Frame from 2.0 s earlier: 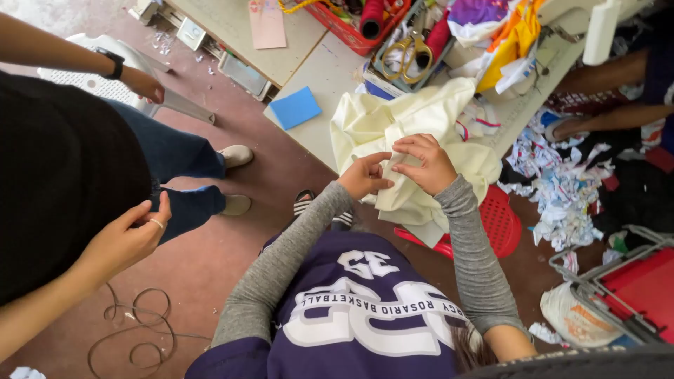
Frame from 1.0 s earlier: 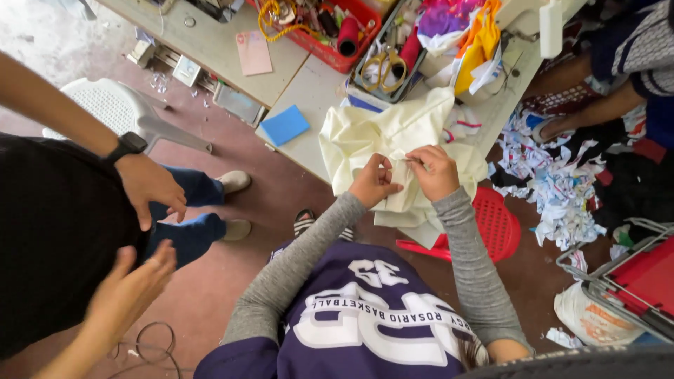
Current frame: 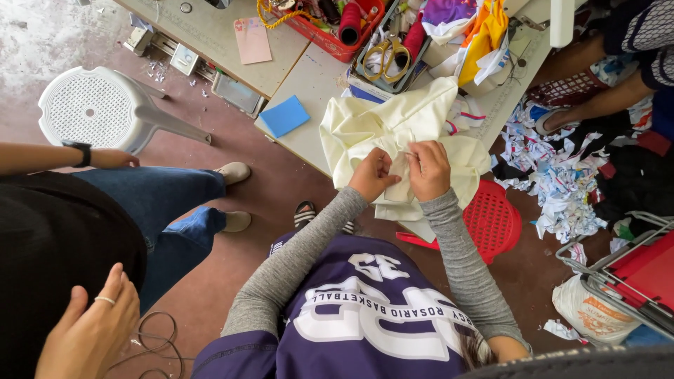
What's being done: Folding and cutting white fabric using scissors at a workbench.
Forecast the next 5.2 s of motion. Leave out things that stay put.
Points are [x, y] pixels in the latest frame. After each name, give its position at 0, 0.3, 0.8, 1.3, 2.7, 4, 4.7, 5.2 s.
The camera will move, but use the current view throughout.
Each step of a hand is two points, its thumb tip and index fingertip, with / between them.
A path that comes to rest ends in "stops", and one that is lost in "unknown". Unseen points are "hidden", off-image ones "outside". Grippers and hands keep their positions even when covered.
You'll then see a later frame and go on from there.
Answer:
left hand: [397, 178]/[390, 164] [397, 181]/[390, 160] [397, 181]/[393, 161] [390, 175]/[397, 152] [392, 174]/[384, 151] [397, 171]/[393, 162] [386, 167]/[381, 161] [381, 171]/[377, 167]
right hand: [409, 149]/[409, 149] [408, 148]/[404, 149] [404, 150]/[401, 149] [399, 155]/[403, 142] [396, 140]/[398, 137] [397, 134]/[398, 130] [391, 175]/[388, 171] [387, 173]/[383, 168]

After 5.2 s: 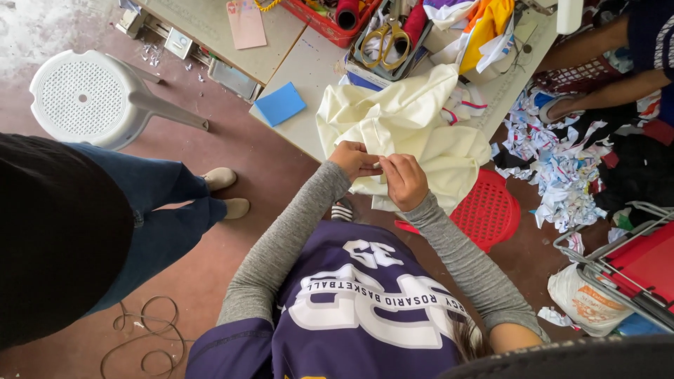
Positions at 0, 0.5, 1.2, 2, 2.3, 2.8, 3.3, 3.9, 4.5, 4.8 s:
cream white fabric garment: [399, 135] [395, 133] [397, 134] [395, 136] [395, 137] [398, 139] [396, 139] [391, 132] [392, 104] [394, 112]
left hand: [379, 160]/[374, 156] [383, 158]/[380, 156] [383, 143]/[378, 135] [385, 155]/[382, 151] [373, 147]/[364, 139] [375, 152]/[369, 141] [377, 149]/[378, 135] [376, 150]/[369, 118] [422, 89]/[433, 39] [406, 103]/[404, 71]
right hand: [384, 163]/[379, 158] [388, 165]/[381, 160] [378, 172]/[376, 172] [388, 135]/[392, 130] [376, 167]/[370, 163] [377, 170]/[375, 169] [395, 133]/[392, 133] [380, 105]/[379, 99] [467, 17]/[467, 15] [428, 34]/[432, 30]

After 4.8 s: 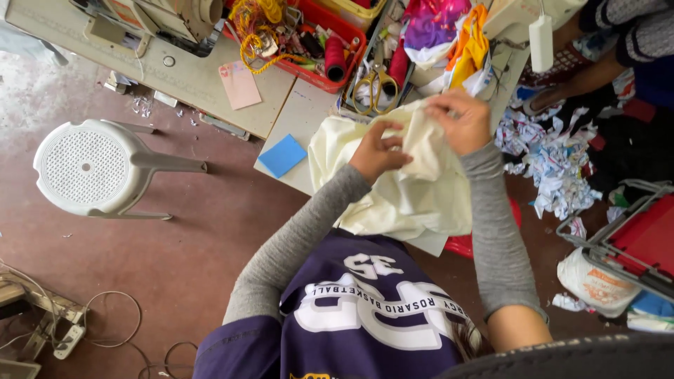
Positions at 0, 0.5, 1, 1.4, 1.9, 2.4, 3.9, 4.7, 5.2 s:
left hand: [408, 159]/[401, 128] [394, 166]/[390, 151] [383, 175]/[377, 155] [395, 176]/[386, 168] [408, 166]/[416, 153] [404, 180]/[422, 168] [394, 193]/[399, 176] [399, 197]/[410, 180] [402, 191]/[413, 179]
right hand: [422, 105]/[426, 102] [414, 161]/[412, 163] [419, 170]/[418, 170] [398, 196]/[402, 204] [413, 196]/[419, 206] [430, 170]/[431, 183] [412, 187]/[412, 172] [414, 179]/[417, 175] [406, 187]/[408, 180]

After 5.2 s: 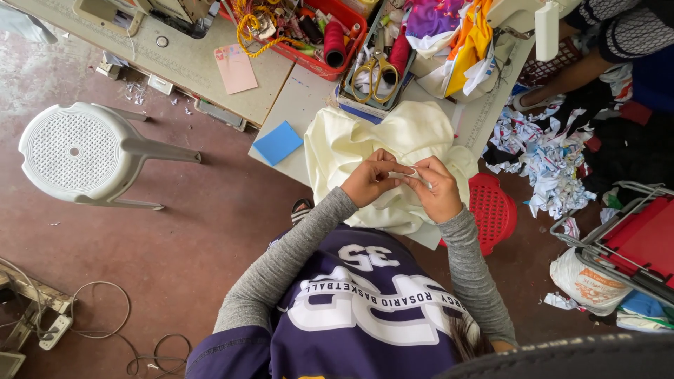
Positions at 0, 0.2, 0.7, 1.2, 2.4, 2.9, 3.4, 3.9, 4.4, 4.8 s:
left hand: [399, 181]/[411, 169] [401, 191]/[402, 161] [401, 186]/[397, 177] [399, 182]/[401, 174] [403, 198]/[395, 176] [395, 189]/[393, 179] [394, 192]/[383, 180] [395, 190]/[390, 185] [399, 192]/[396, 185] [406, 190]/[402, 188]
right hand: [404, 177]/[406, 170] [412, 176]/[409, 173] [420, 183]/[421, 176] [420, 182]/[427, 178] [416, 177]/[423, 152] [419, 177]/[419, 158] [422, 174]/[422, 164] [420, 176]/[419, 168] [424, 172]/[424, 161] [419, 173]/[417, 165]

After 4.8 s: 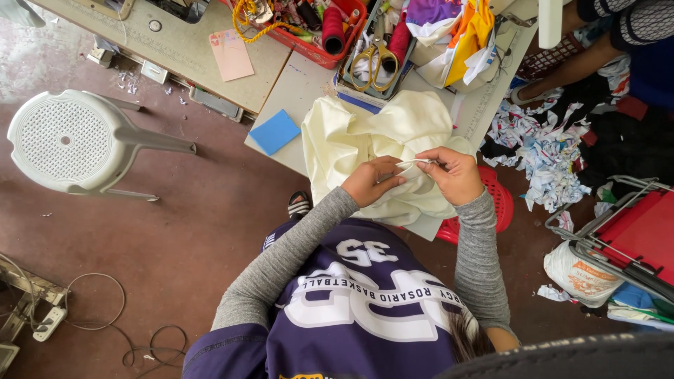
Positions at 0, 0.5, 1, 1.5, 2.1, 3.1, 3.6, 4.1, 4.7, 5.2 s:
left hand: [405, 180]/[401, 178] [406, 177]/[403, 176] [399, 174]/[399, 172] [387, 171]/[393, 164] [391, 172]/[393, 169] [416, 174]/[415, 171] [417, 164]/[422, 167] [429, 190]/[423, 172] [409, 185]/[405, 178] [399, 177]/[397, 173]
right hand: [419, 163]/[416, 155] [412, 173]/[411, 158] [415, 172]/[425, 161] [415, 170]/[424, 166] [425, 167]/[434, 163] [426, 171]/[423, 164] [420, 172]/[430, 163] [430, 159]/[443, 162] [435, 160]/[450, 164] [426, 168]/[445, 162]

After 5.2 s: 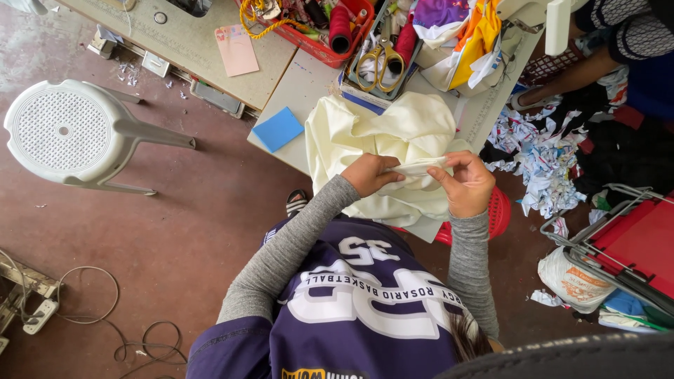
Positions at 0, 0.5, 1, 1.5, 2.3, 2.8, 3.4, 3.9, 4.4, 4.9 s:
left hand: [400, 178]/[399, 174] [402, 180]/[398, 172] [407, 144]/[414, 148] [385, 135]/[394, 141] [388, 166]/[388, 159] [393, 171]/[394, 161] [392, 168]/[388, 160] [389, 169]/[376, 148] [400, 171]/[405, 162] [401, 170]/[401, 161]
right hand: [428, 169]/[447, 164] [416, 175]/[428, 167] [415, 184]/[415, 181] [397, 182]/[395, 173] [430, 157]/[440, 154] [410, 161]/[417, 156] [419, 155]/[435, 153] [416, 154]/[426, 148] [411, 155]/[410, 150] [401, 169]/[402, 160]

